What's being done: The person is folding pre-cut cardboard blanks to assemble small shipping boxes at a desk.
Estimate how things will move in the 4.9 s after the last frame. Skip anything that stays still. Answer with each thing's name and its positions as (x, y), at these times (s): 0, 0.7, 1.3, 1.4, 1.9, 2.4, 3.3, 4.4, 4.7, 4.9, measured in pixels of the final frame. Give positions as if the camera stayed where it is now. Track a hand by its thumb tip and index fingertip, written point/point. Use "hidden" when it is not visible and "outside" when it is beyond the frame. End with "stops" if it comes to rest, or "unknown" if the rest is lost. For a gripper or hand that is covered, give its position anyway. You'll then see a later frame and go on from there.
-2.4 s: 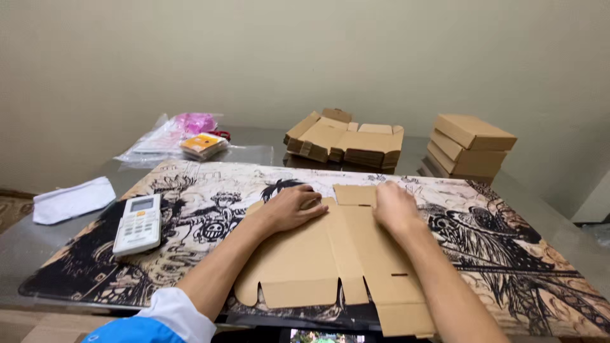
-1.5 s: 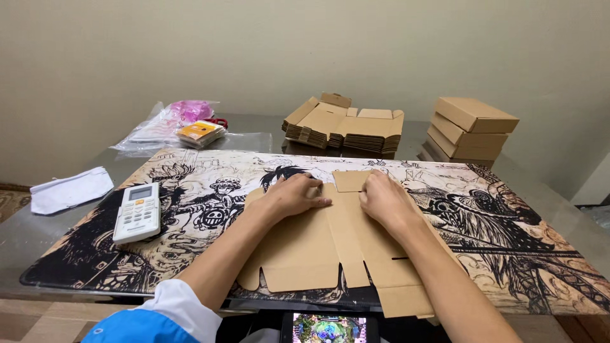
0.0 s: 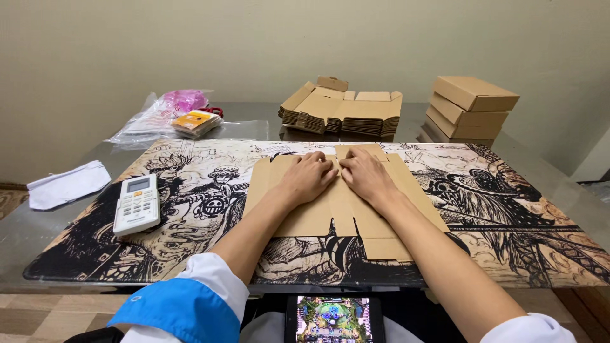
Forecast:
left hand: (336, 171)/(330, 173) (336, 172)/(335, 169) (330, 170)/(327, 170) (329, 168)/(325, 172) (326, 167)/(318, 171) (324, 169)/(319, 172) (308, 176)/(308, 177) (290, 170)/(285, 177) stops
right hand: (345, 169)/(343, 172) (344, 169)/(342, 171) (343, 170)/(341, 172) (343, 170)/(340, 172) (341, 171)/(338, 172) (340, 171)/(335, 171) (319, 167)/(328, 167) (303, 169)/(306, 171) stops

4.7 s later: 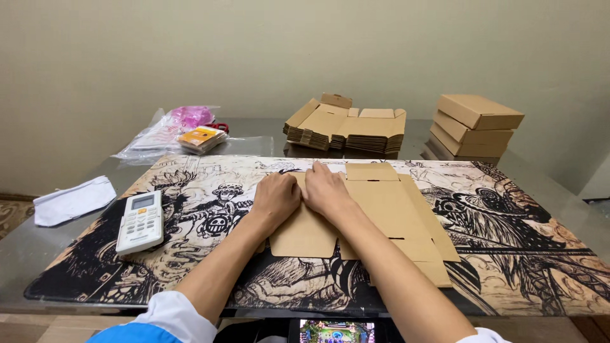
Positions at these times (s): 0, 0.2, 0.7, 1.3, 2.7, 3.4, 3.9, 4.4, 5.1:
left hand: (294, 188)/(289, 193) (295, 188)/(290, 194) (295, 187)/(291, 192) (294, 185)/(288, 192) (288, 184)/(283, 193) (269, 187)/(275, 176) (270, 189)/(276, 185) (272, 193)/(279, 184) (280, 192)/(281, 186)
right hand: (307, 184)/(310, 183) (306, 186)/(309, 185) (304, 184)/(305, 187) (304, 184)/(302, 184) (301, 186)/(295, 182) (291, 187)/(278, 181) (283, 196)/(276, 195) (274, 209)/(277, 216) (274, 229)/(274, 237)

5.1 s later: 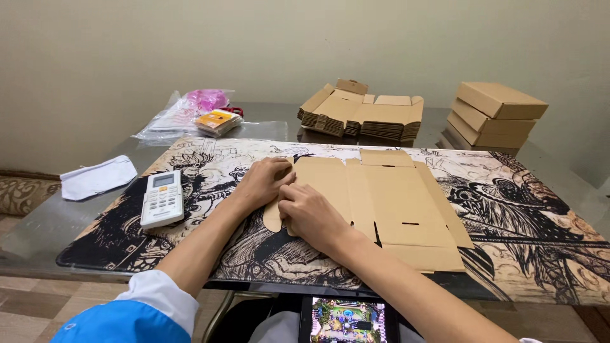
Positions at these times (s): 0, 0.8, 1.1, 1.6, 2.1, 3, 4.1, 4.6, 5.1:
left hand: (295, 175)/(295, 169) (295, 175)/(295, 170) (296, 175)/(296, 169) (295, 175)/(294, 172) (296, 176)/(295, 170) (296, 174)/(286, 184) (298, 176)/(297, 169) stops
right hand: (289, 210)/(289, 218) (295, 213)/(293, 224) (300, 216)/(297, 226) (312, 225)/(318, 232) (331, 224)/(331, 234) (354, 229)/(342, 230) (392, 226)/(368, 240) (405, 219)/(380, 236) (412, 224)/(383, 242)

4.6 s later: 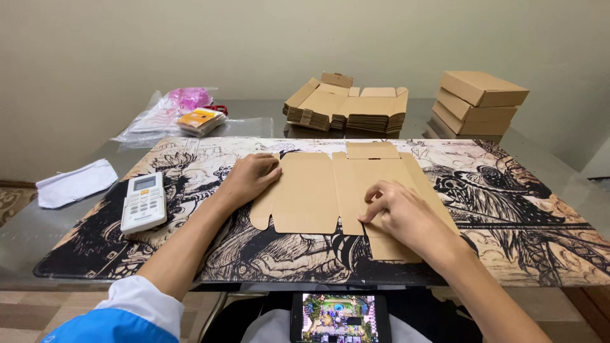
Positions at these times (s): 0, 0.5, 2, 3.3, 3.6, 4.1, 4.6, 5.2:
right hand: (391, 209)/(367, 227) (398, 214)/(370, 233) (485, 211)/(438, 224) (503, 210)/(452, 216) (493, 214)/(448, 219) (444, 235)/(439, 247) (434, 220)/(425, 234) (418, 223)/(410, 237)

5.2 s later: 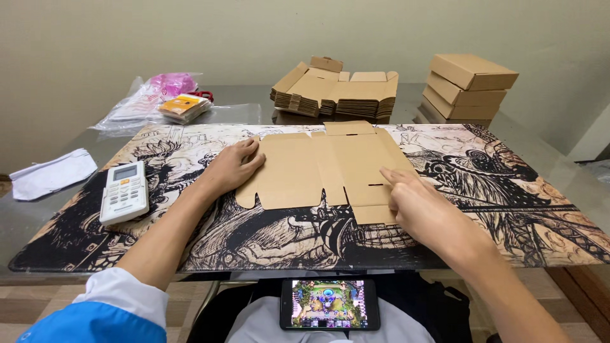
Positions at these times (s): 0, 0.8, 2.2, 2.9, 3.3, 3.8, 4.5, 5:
right hand: (405, 209)/(397, 223) (381, 199)/(378, 213) (396, 195)/(383, 209) (378, 199)/(358, 215) (389, 199)/(366, 214) (422, 194)/(388, 207) (429, 193)/(396, 206) (431, 189)/(399, 204)

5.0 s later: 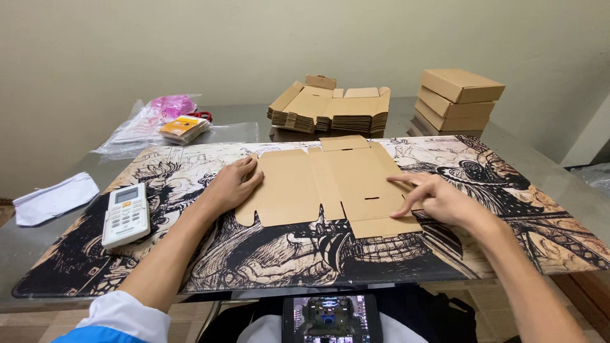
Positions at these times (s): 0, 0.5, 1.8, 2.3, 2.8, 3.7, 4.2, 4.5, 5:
flat brown cardboard box blank: (327, 183) (328, 183) (328, 197) (329, 190) (319, 191) stops
left hand: (265, 174)/(260, 163) (265, 173)/(260, 162) (280, 184)/(265, 161) (285, 177)/(269, 172) (341, 176)/(352, 147) (333, 169)/(327, 169) (333, 171)/(326, 173) (332, 169)/(327, 173) (332, 165)/(328, 167)
right hand: (424, 200)/(394, 217) (396, 207)/(367, 222) (423, 191)/(397, 174) (389, 164)/(378, 160) (353, 162)/(353, 159) (363, 162)/(367, 156) (354, 162)/(359, 162) (341, 162)/(346, 167) (338, 157)/(344, 154)

